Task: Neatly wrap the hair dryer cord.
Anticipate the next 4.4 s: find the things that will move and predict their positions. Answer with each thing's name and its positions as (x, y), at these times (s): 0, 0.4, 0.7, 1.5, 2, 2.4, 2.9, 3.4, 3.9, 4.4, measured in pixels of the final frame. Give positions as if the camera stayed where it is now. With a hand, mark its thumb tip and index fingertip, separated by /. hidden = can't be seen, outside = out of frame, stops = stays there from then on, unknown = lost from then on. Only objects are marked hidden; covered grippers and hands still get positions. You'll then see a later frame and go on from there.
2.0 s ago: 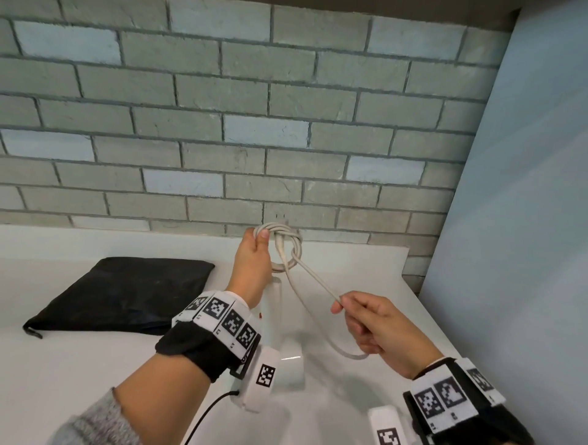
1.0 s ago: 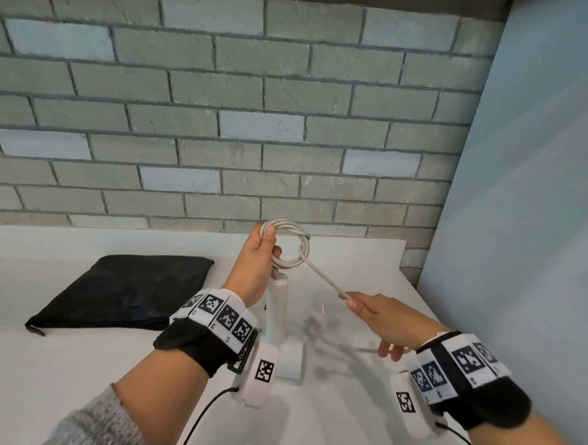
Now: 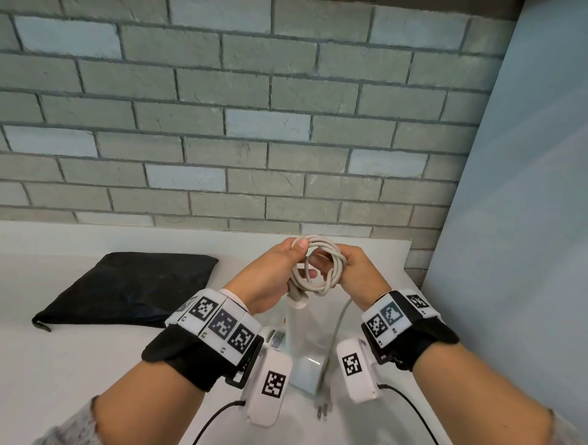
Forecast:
left hand: (307, 237)/(322, 244) (303, 238)/(316, 246) (306, 235)/(318, 248) (327, 245)/(323, 259) (334, 262)/(332, 259) (322, 242)/(317, 243) (308, 235)/(308, 236) (308, 231)/(304, 237) (322, 245)/(313, 252) (313, 240)/(311, 255)
right hand: (310, 255)/(306, 261) (313, 253)/(305, 247) (314, 258)/(307, 251) (321, 254)/(321, 238) (331, 254)/(329, 232) (331, 240)/(336, 246) (369, 222)/(362, 236) (390, 192)/(372, 200) (351, 232)/(345, 238) (331, 253)/(319, 261)

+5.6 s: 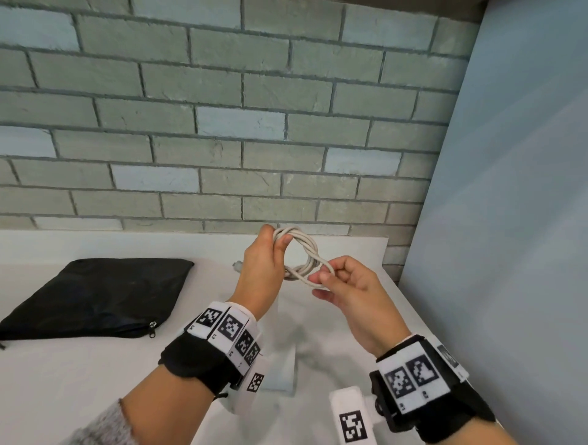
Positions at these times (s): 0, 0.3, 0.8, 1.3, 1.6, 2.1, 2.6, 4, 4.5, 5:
left hand: (286, 228)/(281, 240) (284, 228)/(279, 240) (282, 226)/(281, 240) (278, 226)/(282, 243) (270, 224)/(272, 240) (272, 230)/(273, 247) (270, 231)/(274, 249) (296, 245)/(293, 257) (299, 240)/(287, 252) (284, 235)/(278, 247)
right hand: (321, 272)/(321, 275) (342, 258)/(328, 268) (347, 255)/(339, 266) (356, 254)/(353, 269) (348, 271)/(341, 281) (318, 282)/(310, 279) (301, 267)/(295, 264) (296, 278)/(299, 246) (315, 267)/(323, 256) (328, 260)/(316, 258)

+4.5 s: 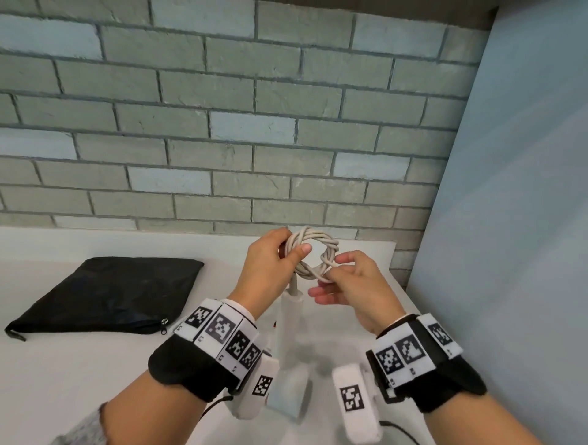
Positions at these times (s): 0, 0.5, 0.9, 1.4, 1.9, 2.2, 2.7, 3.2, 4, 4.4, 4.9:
left hand: (309, 241)/(296, 253) (294, 237)/(288, 248) (298, 236)/(296, 245) (305, 239)/(300, 258) (304, 241)/(300, 256) (311, 243)/(314, 261) (311, 240)/(310, 262) (307, 240)/(310, 256) (305, 245)/(306, 259) (301, 238)/(299, 251) (290, 237)/(287, 245)
right hand: (324, 268)/(331, 257) (337, 262)/(325, 259) (320, 300)/(307, 307) (304, 284)/(311, 289) (310, 261)/(305, 228) (321, 264)/(318, 232) (325, 255)/(321, 242) (310, 264)/(311, 258) (302, 252)/(306, 247) (311, 243)/(307, 231) (295, 256)/(299, 226)

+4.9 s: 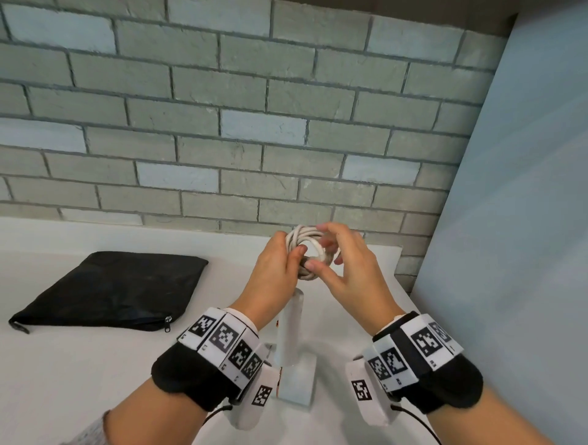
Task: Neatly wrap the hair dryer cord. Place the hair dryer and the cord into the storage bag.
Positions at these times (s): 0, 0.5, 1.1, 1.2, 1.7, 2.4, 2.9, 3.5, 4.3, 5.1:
white hair dryer with cord: (288, 328) (289, 330) (281, 328) (279, 328) (271, 332) (236, 352) (263, 381) (226, 373) stops
black zippered storage bag: (118, 290) (118, 290) (118, 290) (118, 290) (118, 290) (118, 290) (118, 290) (116, 289) (128, 328) (135, 342)
left hand: (301, 239)/(298, 247) (309, 241)/(304, 246) (299, 239)/(299, 257) (297, 238)/(299, 258) (290, 240)/(289, 257) (223, 253)/(222, 274) (213, 354)/(209, 373) (143, 316)/(142, 304) (183, 303)/(192, 310) (85, 336)/(81, 311)
right hand: (307, 259)/(312, 228) (329, 236)/(328, 221) (337, 242)/(325, 241) (333, 249)/(320, 242) (321, 251)/(315, 233) (244, 360)/(239, 325) (276, 377)/(254, 358) (253, 359)/(245, 342) (195, 307)/(199, 300) (239, 412)/(217, 358)

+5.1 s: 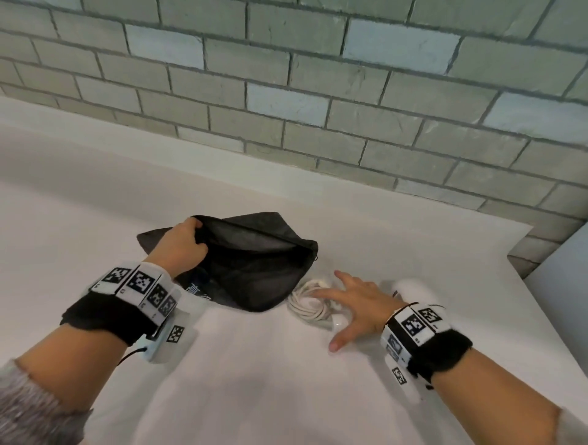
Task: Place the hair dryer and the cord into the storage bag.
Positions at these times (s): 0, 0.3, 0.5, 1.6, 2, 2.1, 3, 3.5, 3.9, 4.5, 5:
white hair dryer with cord: (344, 318) (353, 313) (358, 316) (304, 352) (273, 330) (286, 312) (271, 297) (276, 267) (275, 258) (271, 267) (269, 296)
black zippered storage bag: (243, 260) (246, 254) (251, 253) (293, 276) (285, 274) (286, 270) (290, 258) (290, 250) (305, 251) (308, 254) (305, 265)
left hand: (204, 244)/(200, 222) (220, 253)/(221, 227) (225, 266)/(235, 236) (240, 283)/(290, 247) (246, 299)/(290, 259) (248, 296)/(284, 254) (248, 278)/(274, 248) (218, 249)/(237, 229) (231, 242)/(238, 236) (241, 271)/(262, 255) (240, 287)/(271, 281)
right hand: (332, 348)/(312, 293) (318, 326)/(317, 298) (324, 323)/(324, 300) (255, 372)/(225, 355) (236, 344)/(209, 332) (256, 326)/(232, 312) (226, 316)/(218, 312) (278, 272)/(268, 256) (283, 272)/(276, 248) (284, 269)/(281, 250) (274, 301)/(268, 272)

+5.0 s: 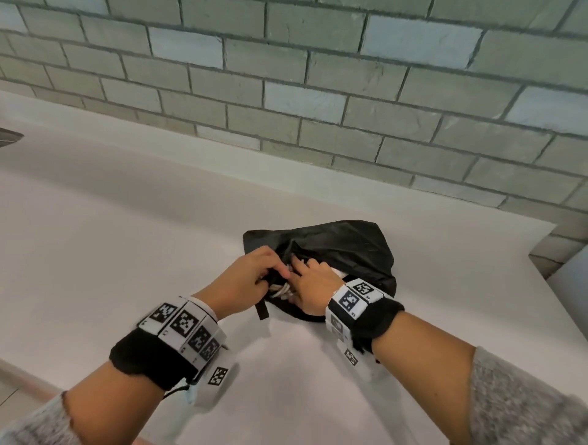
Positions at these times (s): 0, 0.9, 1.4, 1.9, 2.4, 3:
white hair dryer with cord: (289, 288) (317, 280) hidden hidden hidden hidden
black zippered storage bag: (326, 257) (310, 266) (327, 260) (333, 261) (326, 261) (335, 259)
left hand: (259, 280)/(289, 274) (274, 300)/(280, 284) (269, 265)/(270, 249) (328, 272)/(311, 261) (400, 306)/(384, 302) (282, 283)/(270, 289)
right hand: (291, 294)/(286, 266) (336, 257)/(326, 252) (403, 292)/(399, 288) (405, 293)/(400, 283) (400, 296)/(396, 284) (410, 318)/(402, 300)

